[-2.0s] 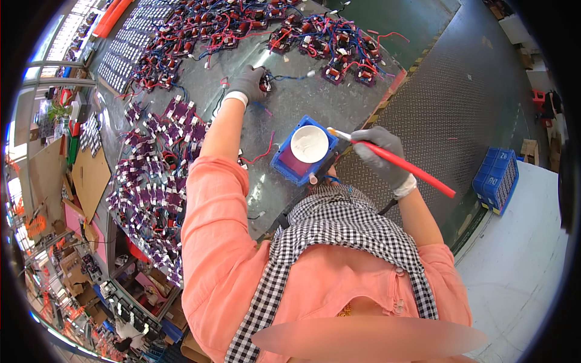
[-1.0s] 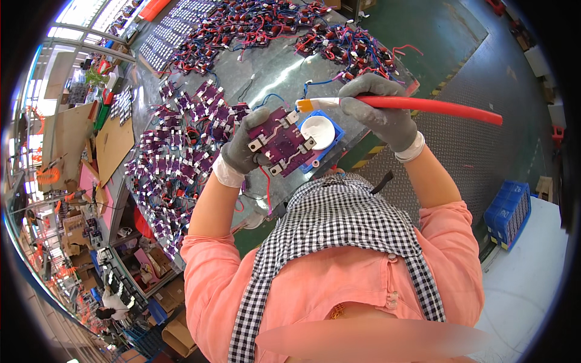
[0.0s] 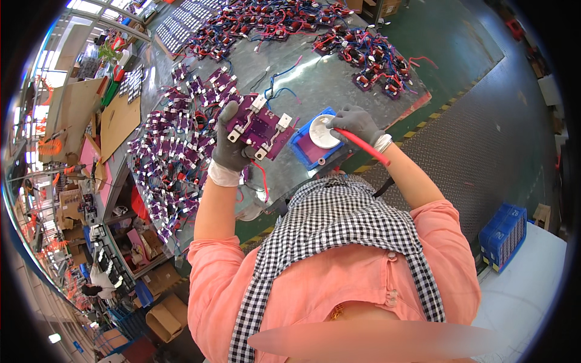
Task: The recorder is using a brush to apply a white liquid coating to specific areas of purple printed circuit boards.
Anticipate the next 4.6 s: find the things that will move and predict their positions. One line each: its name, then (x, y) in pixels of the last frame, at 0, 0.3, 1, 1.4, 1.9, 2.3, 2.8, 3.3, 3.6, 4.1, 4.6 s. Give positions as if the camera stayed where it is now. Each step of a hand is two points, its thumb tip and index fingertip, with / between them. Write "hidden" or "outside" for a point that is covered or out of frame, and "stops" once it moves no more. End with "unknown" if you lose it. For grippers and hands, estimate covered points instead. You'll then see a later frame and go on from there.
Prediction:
red-handled brush: (359, 142) (390, 109) (394, 107) (361, 138) (392, 111) (370, 134) (387, 123) (402, 141) (403, 144) (400, 158) (414, 144)
purple circuit board with wires: (261, 127) (263, 138) (267, 144) (240, 137) (268, 132) (227, 118) (242, 118) (284, 106) (284, 107) (268, 107) (260, 165)
left hand: (229, 105)/(257, 100) (235, 110)/(263, 108) (235, 115)/(263, 116) (206, 124)/(235, 112) (223, 125)/(259, 108) (199, 137)/(219, 106) (236, 142)/(237, 111) (270, 135)/(258, 94) (271, 139)/(257, 94) (261, 133)/(249, 96) (256, 171)/(248, 167)
right hand: (335, 131)/(333, 124) (346, 109)/(344, 102) (332, 108)/(330, 100) (330, 131)/(328, 123) (338, 111)/(338, 103) (337, 126)/(335, 120) (340, 116)/(339, 108) (352, 118)/(355, 110) (353, 117)/(356, 112) (348, 140)/(350, 135) (372, 128)/(374, 123)

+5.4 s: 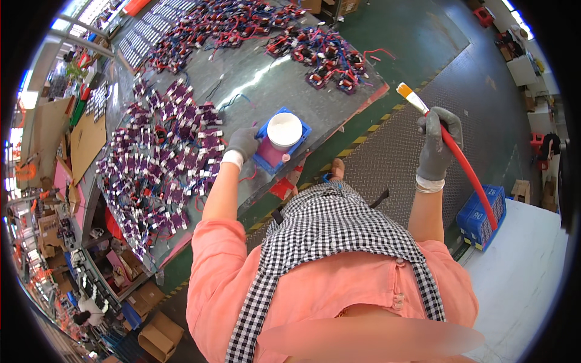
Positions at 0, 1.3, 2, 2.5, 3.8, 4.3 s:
red-handled brush: (452, 145) (478, 98) (387, 70) (382, 70) (383, 70) (393, 64)
small blue plastic tray: (279, 142) (368, 89) (347, 77) stops
white cup of coating: (284, 130) (372, 81) (353, 66) stops
left hand: (261, 139)/(260, 135) (344, 90)/(341, 84) (293, 80)/(292, 71) (300, 82)/(275, 77) (283, 91)/(274, 81) (252, 47)/(244, 42)
right hand: (432, 113)/(432, 109) (461, 78)/(462, 77) (369, 62)/(369, 57) (365, 66)/(364, 60) (365, 63)/(364, 59) (372, 56)/(371, 52)

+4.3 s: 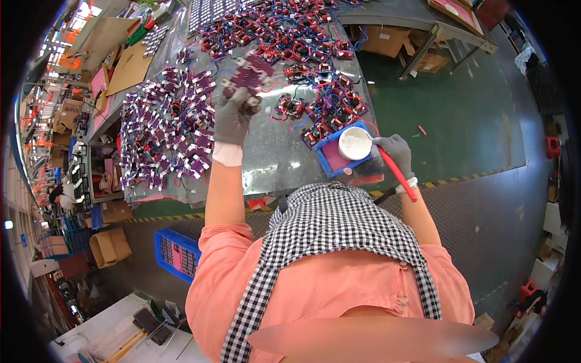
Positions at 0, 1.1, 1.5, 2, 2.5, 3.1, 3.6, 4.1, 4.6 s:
red-handled brush: (392, 166) (430, 130) (433, 135) (424, 145) (436, 139) (397, 153) (395, 149) (373, 152) (360, 138)
purple circuit board with wires: (251, 77) (308, 140) (314, 148) (303, 141) (287, 129) (269, 98) (282, 101) (263, 96) (242, 111)
left hand: (245, 92)/(243, 82) (297, 108)/(302, 115) (309, 114)/(314, 122) (295, 132)/(301, 107) (266, 107)/(277, 95) (263, 113)/(256, 103) (278, 119)/(269, 107) (263, 116)/(254, 106) (243, 131)/(231, 125)
right hand: (376, 147)/(377, 142) (393, 124)/(391, 119) (382, 129)/(381, 122) (379, 145)/(379, 138) (385, 130)/(385, 126) (367, 138)/(367, 129) (354, 116)/(356, 111) (333, 128)/(334, 123) (316, 126)/(315, 120)

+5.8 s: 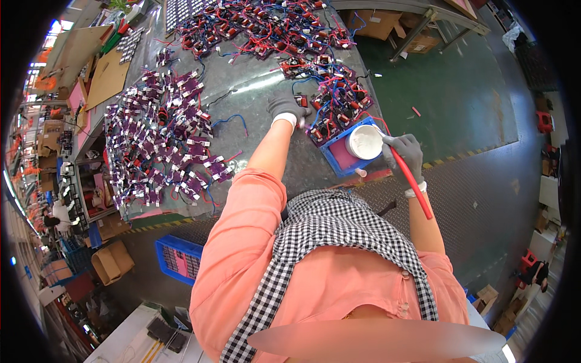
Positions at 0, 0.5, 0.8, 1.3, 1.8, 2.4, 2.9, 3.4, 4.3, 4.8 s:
red-handled brush: (404, 169) (408, 133) (397, 113) (420, 122) (422, 139) (388, 155) (411, 166) (403, 182) (389, 172) (393, 164)
purple circuit board with wires: (300, 103) (261, 112) (282, 153) (287, 160) (292, 155) (264, 118) (292, 127) (270, 129) (264, 137) (261, 135)
left hand: (309, 110)/(288, 88) (247, 109)/(260, 107) (249, 135)/(275, 132) (243, 148)/(275, 136) (248, 162)/(269, 133) (254, 138)/(257, 105) (284, 165)/(277, 116) (265, 166)/(255, 115) (247, 170)/(247, 115) (244, 166)/(248, 111)
right hand: (387, 145)/(387, 139) (375, 119)/(371, 110) (343, 119)/(337, 111) (363, 125)/(359, 119) (370, 146)/(367, 139) (366, 137)/(366, 132) (364, 144)/(367, 135) (351, 169)/(357, 162) (353, 162)/(347, 156) (360, 158)/(355, 158)

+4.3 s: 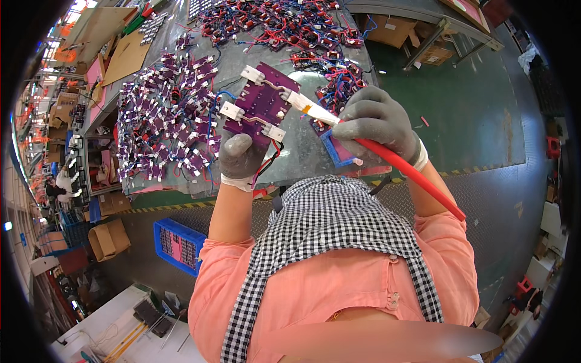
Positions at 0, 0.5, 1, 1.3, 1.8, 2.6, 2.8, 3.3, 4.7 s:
red-handled brush: (383, 152) (387, 144) (395, 133) (393, 132) (417, 141) (404, 174) (393, 172) (428, 126) (424, 123)
purple circuit board with wires: (261, 104) (259, 102) (205, 78) (228, 97) (242, 130) stops
purple circuit board with wires: hidden hidden hidden hidden hidden (307, 73) (288, 90) (278, 99) (264, 108)
left hand: (243, 136)/(251, 89) (240, 132)/(253, 86) (203, 101)/(197, 74) (215, 94)/(218, 86) (142, 104)/(138, 109) (295, 77)/(309, 70) (277, 80)/(282, 76) (262, 75)/(268, 72) (236, 86)/(246, 77)
right hand: (348, 140)/(340, 131) (355, 136)/(348, 132) (368, 126)/(361, 115) (363, 127)/(357, 113) (390, 124)/(386, 109) (390, 150)/(392, 144) (384, 147)/(385, 143) (389, 110)/(389, 102) (374, 102)/(374, 95)

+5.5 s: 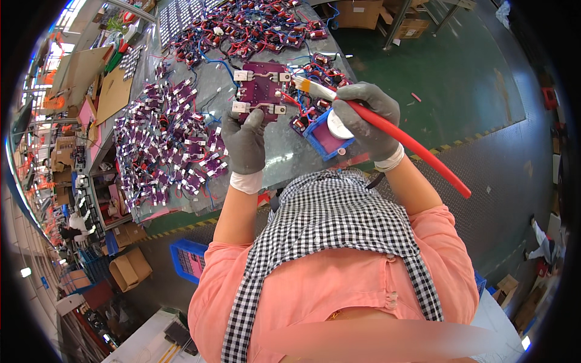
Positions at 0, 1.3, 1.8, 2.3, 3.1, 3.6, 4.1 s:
red-handled brush: (386, 126) (391, 118) (396, 96) (410, 102) (387, 165) (426, 124) (413, 103)
purple circuit board with wires: (261, 92) (253, 84) (218, 55) (213, 93) hidden hidden hidden
purple circuit board with wires: (278, 69) (278, 69) (278, 69) (278, 69) (253, 86) (289, 107) (296, 120)
left hand: (256, 111)/(248, 103) (247, 107)/(236, 100) (212, 77)/(202, 76) (190, 90)/(187, 85) (265, 79)/(255, 85) (254, 84)/(285, 88) (267, 94)/(290, 99)
right hand: (337, 105)/(342, 95) (338, 87)/(338, 77) (354, 70)/(356, 61) (384, 76)/(386, 68) (374, 135)/(375, 129) (386, 106)/(388, 97) (358, 93)/(358, 89)

